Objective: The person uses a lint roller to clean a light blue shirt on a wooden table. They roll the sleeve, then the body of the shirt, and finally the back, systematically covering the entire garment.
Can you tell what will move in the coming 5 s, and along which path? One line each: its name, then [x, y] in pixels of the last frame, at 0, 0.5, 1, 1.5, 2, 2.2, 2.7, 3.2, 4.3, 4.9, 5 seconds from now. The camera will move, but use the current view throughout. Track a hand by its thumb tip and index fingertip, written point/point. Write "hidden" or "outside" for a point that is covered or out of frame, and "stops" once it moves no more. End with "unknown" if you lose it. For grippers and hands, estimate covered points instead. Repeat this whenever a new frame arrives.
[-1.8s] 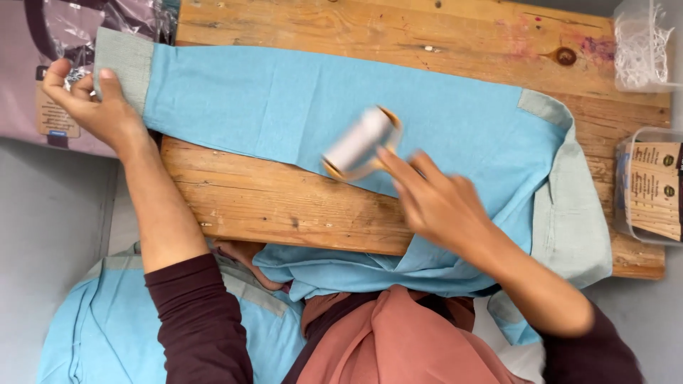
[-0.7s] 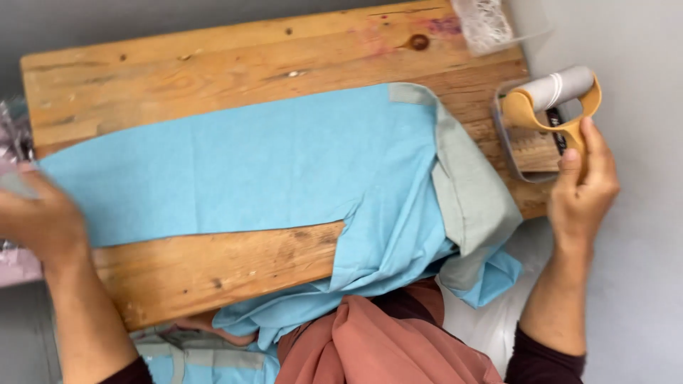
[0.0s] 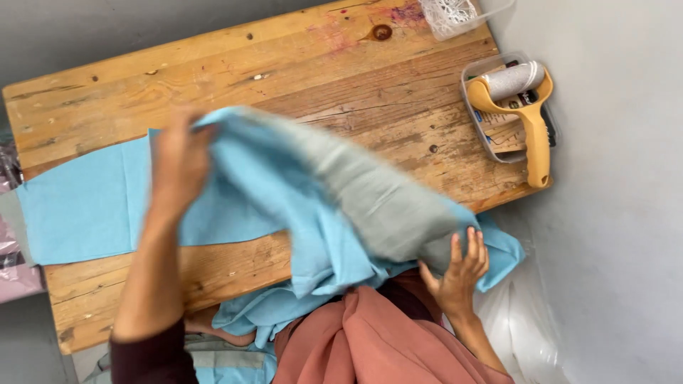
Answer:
light blue shirt with gray collar: [309, 213] [171, 363] [216, 277] [263, 186] [267, 191] [269, 204] [276, 197] [285, 195] [272, 177] stops
lint roller with yellow handle: [521, 107] [521, 107] [521, 107] [521, 107] [521, 107] [521, 107] [521, 107] [521, 107] [385, 117] [135, 212] [184, 211]
right hand: [421, 260]/[454, 235] [352, 283]/[331, 293] unknown

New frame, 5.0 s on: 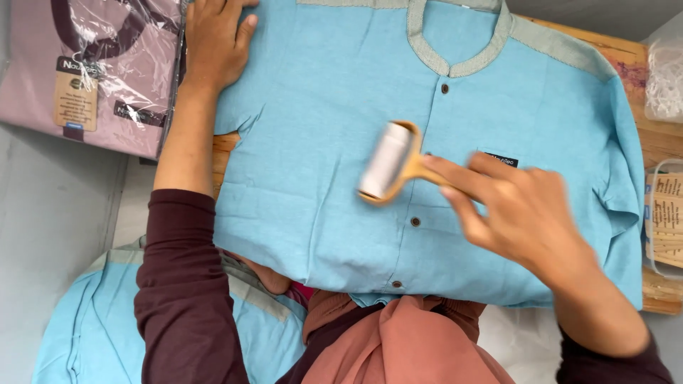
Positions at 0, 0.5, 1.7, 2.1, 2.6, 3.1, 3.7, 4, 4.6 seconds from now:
lint roller with yellow handle: [401, 164] [336, 122] outside [478, 149] [503, 68] [588, 186] [581, 188] [534, 128] [550, 190]
left hand: [255, 16]/[250, 4] [259, 20]/[252, 1] [266, 28]/[255, 2] stops
right hand: [446, 183]/[424, 159] [382, 151]/[368, 123] [386, 36]/outside [531, 178]/[516, 147] [530, 122]/[536, 90] [632, 221]/[626, 192] [625, 221]/[618, 188] [566, 166]/[564, 133] [597, 236]/[588, 199]

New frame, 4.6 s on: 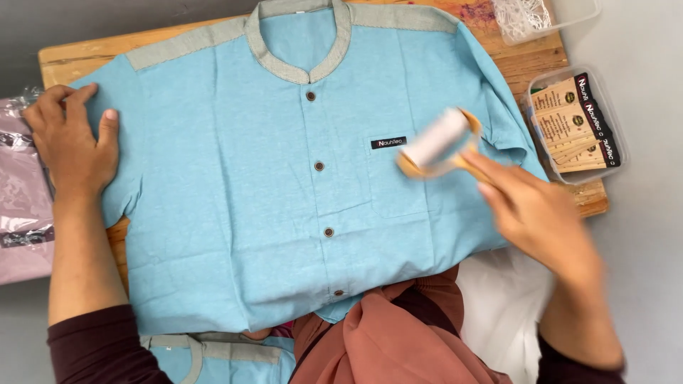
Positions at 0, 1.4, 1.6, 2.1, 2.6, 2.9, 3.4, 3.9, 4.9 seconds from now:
lint roller with yellow handle: [448, 150] [398, 193] [539, 187] [378, 206] [350, 152] [446, 132] [349, 93] [388, 37] [158, 184]
left hand: [110, 111]/[92, 89] [111, 110]/[94, 89] [112, 110]/[94, 89] [110, 111]/[94, 90] [109, 111]/[93, 89] [110, 110]/[93, 89] [109, 111]/[94, 90] [109, 110]/[94, 90] [157, 281]/[131, 286]
right hand: [486, 186]/[466, 154] [444, 200]/[421, 185] [575, 194]/[555, 179] [421, 201]/[400, 192] [392, 150]/[371, 141] [486, 130]/[465, 119] [391, 91]/[375, 82] [428, 42]/[415, 27] [196, 179]/[176, 177]

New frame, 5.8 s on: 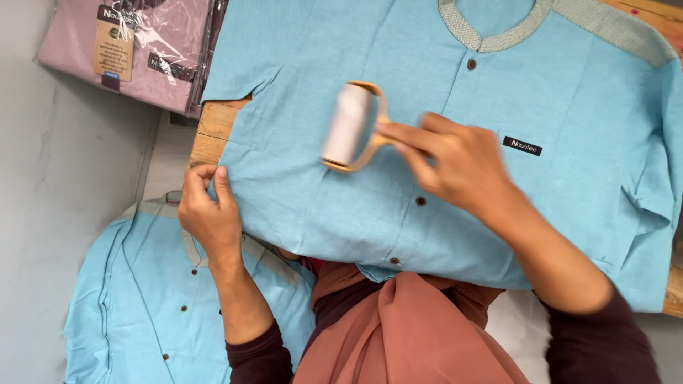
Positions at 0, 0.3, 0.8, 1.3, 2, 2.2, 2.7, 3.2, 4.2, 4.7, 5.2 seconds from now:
lint roller with yellow handle: [363, 128] [398, 185] [341, 163] [286, 88] outside [384, 12] outside [546, 83] [619, 130] [610, 84] outside
left hand: [219, 165]/[216, 171] [218, 166]/[218, 173] [211, 169]/[209, 163] [235, 46]/[248, 45] outside outside outside outside outside outside outside
right hand: [398, 141]/[381, 135] [431, 196]/[414, 179] [376, 179]/[358, 163] [319, 109]/[306, 90] [382, 10]/outside [417, 32]/[403, 12] outside [580, 95]/[568, 72] [649, 153]/[644, 132] [628, 123]/[630, 94] outside

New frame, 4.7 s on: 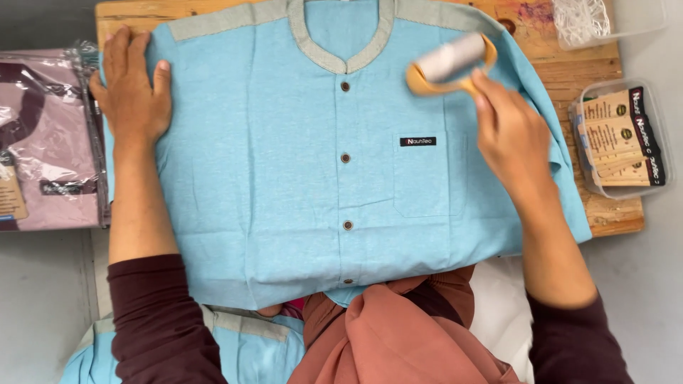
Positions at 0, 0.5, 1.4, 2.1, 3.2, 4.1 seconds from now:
light blue shirt with gray collar: [345, 166] [345, 166] [347, 175] [349, 161] [344, 146] [345, 143]
lint roller with yellow handle: [459, 71] [649, 154] [653, 140] [653, 140] [653, 140] [647, 137]
left hand: [162, 62]/[146, 34] [145, 85]/[143, 69] [181, 260]/[170, 263] [47, 148]/[10, 153] [138, 38]/[140, 12] [140, 73]/[119, 39]
right hand: [483, 102]/[475, 77] [645, 199]/[675, 174] [533, 237]/[546, 240] [637, 84]/[658, 97] [410, 155]/[397, 150] [634, 174]/[679, 156]

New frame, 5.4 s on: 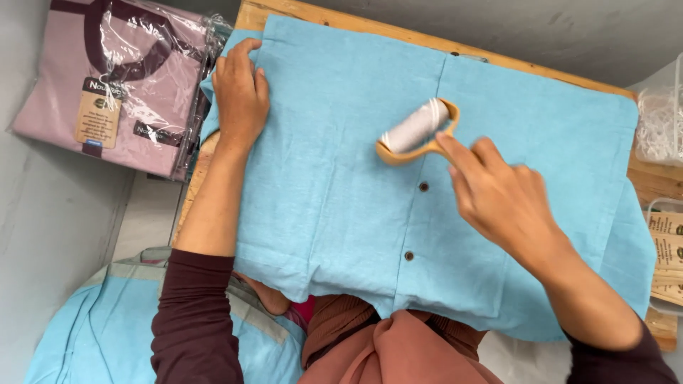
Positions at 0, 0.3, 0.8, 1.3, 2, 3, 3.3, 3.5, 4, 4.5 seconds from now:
lint roller with yellow handle: [425, 137] [353, 29] [438, 127] [428, 98] [305, 60] [362, 152] [537, 203] [506, 106] [570, 261] [560, 101]
left hand: [256, 73]/[260, 46] [257, 74]/[260, 49] [258, 73]/[261, 48] [257, 73]/[260, 47] [254, 60]/[249, 45] [269, 57]/[253, 40] stops
right hand: [457, 166]/[438, 137] [377, 67]/[368, 33] [459, 158]/[450, 125] [454, 134]/[444, 101] [333, 91]/[321, 61] [395, 182]/[376, 157] [559, 239]/[547, 205] [519, 143]/[522, 108] [595, 298]/[585, 260] [561, 138]/[572, 107]

